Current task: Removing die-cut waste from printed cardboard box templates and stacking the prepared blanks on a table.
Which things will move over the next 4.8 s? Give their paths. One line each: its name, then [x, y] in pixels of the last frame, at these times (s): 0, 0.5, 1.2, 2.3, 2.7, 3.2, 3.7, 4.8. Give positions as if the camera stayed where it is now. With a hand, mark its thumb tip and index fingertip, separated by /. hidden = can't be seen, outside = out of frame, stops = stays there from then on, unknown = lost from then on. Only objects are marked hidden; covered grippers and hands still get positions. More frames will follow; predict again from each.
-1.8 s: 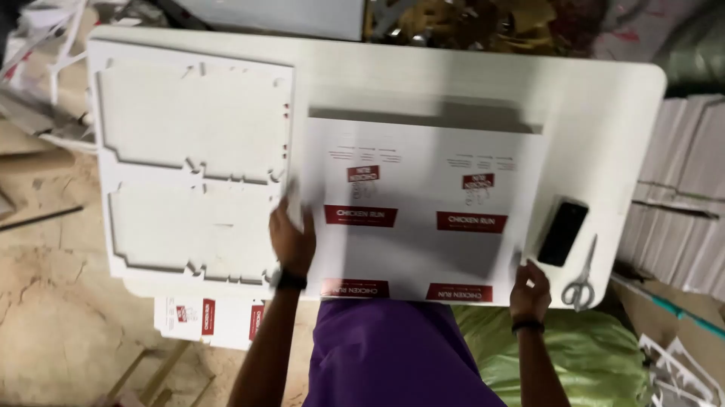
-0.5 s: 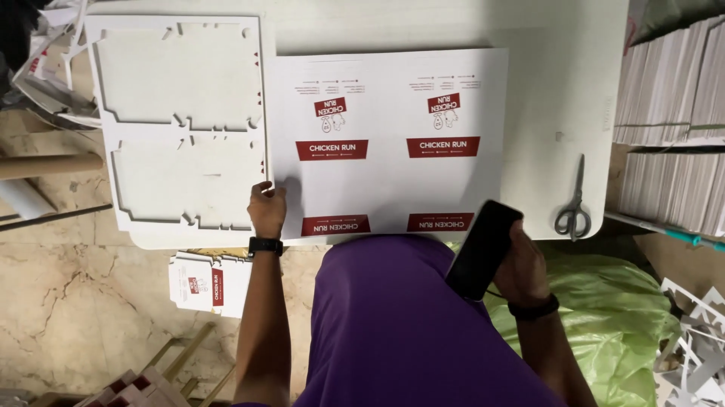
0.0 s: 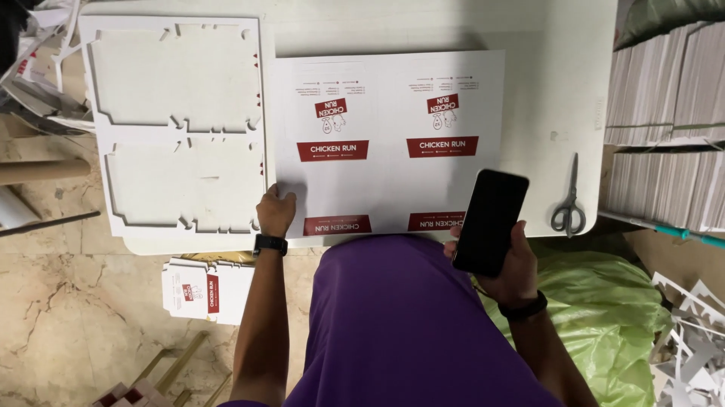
black smartphone: [491, 223] [519, 201] [526, 198] [553, 107] [557, 90] [554, 92] stops
batch of printed die-cut cardboard sheets: [386, 145] [386, 145] [386, 145] [384, 145] [389, 142] [399, 136] [386, 145] [411, 145]
left hand: [292, 197]/[277, 188] [289, 197]/[277, 187] [285, 194]/[274, 186] [283, 198]/[271, 193] [295, 188]/[277, 187] [296, 169]/[284, 179] [295, 185]/[270, 182] [350, 215]/[339, 212]
right hand: [526, 221]/[468, 219] [484, 247]/[509, 200] [498, 242]/[518, 198] [589, 95]/[568, 106] [544, 91]/[571, 91] [535, 108]/[565, 98] [473, 203]/[500, 188] [505, 174]/[518, 170]

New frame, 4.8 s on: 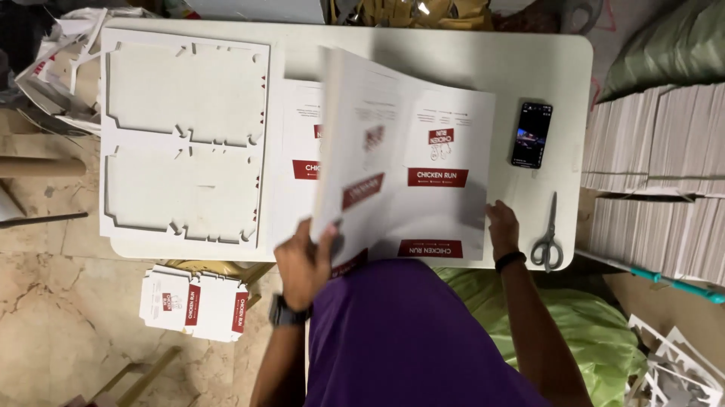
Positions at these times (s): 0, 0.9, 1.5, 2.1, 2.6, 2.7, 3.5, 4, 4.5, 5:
batch of printed die-cut cardboard sheets: [399, 170] [365, 183] [404, 173] [403, 175] [398, 175] [391, 183] [366, 205] [363, 198] [359, 191] [379, 183]
left hand: [334, 227]/[324, 224] [278, 199]/[269, 206] [280, 202]/[258, 190] [280, 182]/[257, 184] [368, 262]/[363, 274] [381, 266]/[375, 270] [395, 264]/[387, 267] [389, 264]/[387, 270] [396, 279]/[398, 277] [391, 273]/[385, 272]
right hand: [486, 205]/[499, 202] [451, 189]/[472, 192] [465, 196]/[478, 197] [448, 189]/[463, 192] [447, 197]/[467, 203] [444, 205]/[458, 211] [406, 275]/[396, 217] [404, 271]/[398, 212] [406, 262]/[396, 205] [401, 216]/[389, 206]

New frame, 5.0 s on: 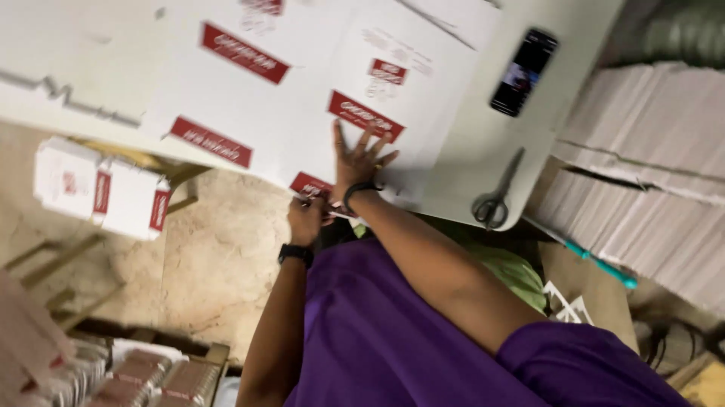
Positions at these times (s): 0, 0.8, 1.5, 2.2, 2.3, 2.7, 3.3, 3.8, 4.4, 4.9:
batch of printed die-cut cardboard sheets: [308, 81] [309, 85] [311, 85] [321, 86] [322, 87] [317, 87] [313, 87] [328, 86] [326, 89] [322, 91]
left hand: [323, 202]/[317, 199] [365, 207]/[396, 172] [355, 205]/[405, 165] [360, 201]/[407, 165] [360, 203]/[407, 165] [364, 202]/[408, 165] [362, 203]/[405, 167] [368, 200]/[410, 164] [369, 196]/[416, 162] [370, 204]/[405, 161]
right hand: [346, 138]/[328, 121] [387, 209]/[371, 213] [382, 216]/[362, 216] [392, 216]/[366, 216] [395, 213]/[369, 217] [386, 215]/[357, 222] [382, 216]/[355, 229] [383, 196]/[368, 211] [381, 202]/[362, 219] [379, 201]/[366, 215]

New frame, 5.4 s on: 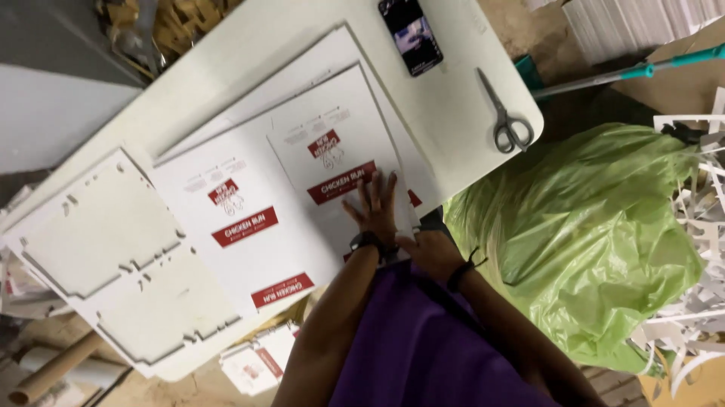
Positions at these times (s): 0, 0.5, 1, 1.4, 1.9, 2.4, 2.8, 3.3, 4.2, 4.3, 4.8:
left hand: [393, 219]/[395, 176] [400, 244]/[392, 180] [355, 133]/[303, 130] [363, 130]/[289, 119] [363, 128]/[287, 124] [391, 183]/[330, 133] [400, 197]/[344, 149] [397, 198]/[344, 146] [330, 115]/[318, 100] [329, 118]/[316, 106] [309, 120]/[299, 98]
right hand: [389, 241]/[417, 254] [383, 151]/[396, 119] [366, 108]/[376, 103] [367, 117]/[378, 117] [365, 116]/[374, 115] [382, 161]/[389, 150] [394, 167]/[403, 166] [387, 154]/[400, 152] [330, 112]/[357, 85] stops

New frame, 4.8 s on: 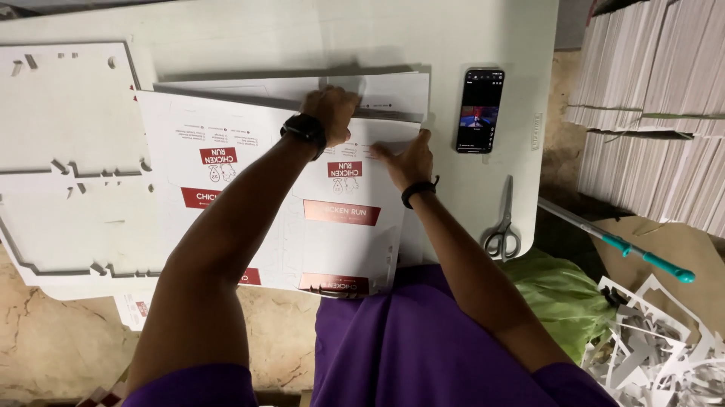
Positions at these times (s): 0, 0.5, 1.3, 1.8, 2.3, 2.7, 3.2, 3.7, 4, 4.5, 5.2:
left hand: [347, 136]/[350, 109] [328, 133]/[322, 115] [333, 130]/[326, 116] [351, 133]/[331, 110] [363, 149]/[338, 127] [364, 148]/[341, 124] [366, 144]/[349, 119] [373, 137]/[354, 118] [374, 137]/[353, 116] [373, 136]/[352, 115] [383, 135]/[349, 116]
right hand: [370, 148]/[409, 137] [371, 148]/[410, 138] [369, 145]/[412, 133] [347, 120]/[350, 110] [352, 121]/[355, 110] [351, 120]/[349, 108] [358, 128]/[355, 104] [377, 137]/[369, 115] [391, 127]/[386, 109] [372, 138]/[383, 109] [376, 182]/[389, 165]

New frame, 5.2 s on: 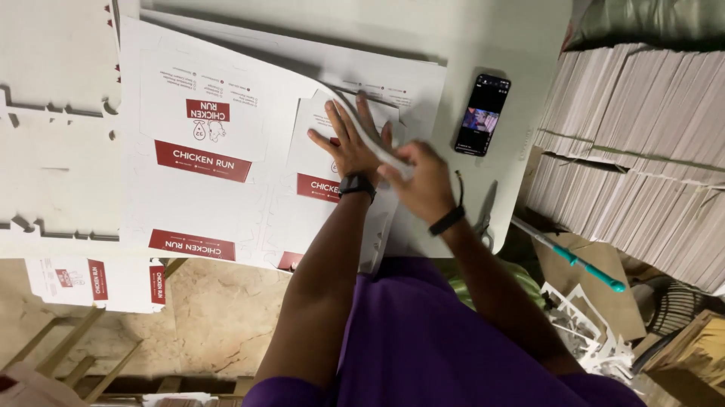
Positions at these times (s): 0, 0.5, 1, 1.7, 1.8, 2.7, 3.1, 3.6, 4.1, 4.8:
batch of printed die-cut cardboard sheets: [272, 170] [274, 174] [278, 170] [277, 168] [274, 171] [272, 171] [264, 174] [267, 173] [250, 176] [249, 188]
left hand: [388, 123]/[360, 97] [377, 176]/[383, 149] [379, 156]/[378, 143] [378, 152]/[370, 138] [376, 153]/[366, 142] [371, 153]/[368, 132] [350, 144]/[339, 129] [312, 109]/[299, 82] [276, 112]/[274, 119] [216, 206]/[205, 205]
right hand: [381, 169]/[397, 154] [394, 153]/[396, 147] [398, 157]/[391, 159] [415, 143]/[398, 178] [408, 143]/[396, 180] [398, 170]/[397, 161] [386, 175]/[391, 167] [386, 186]/[415, 172] [274, 185]/[288, 201] [299, 194]/[292, 209]

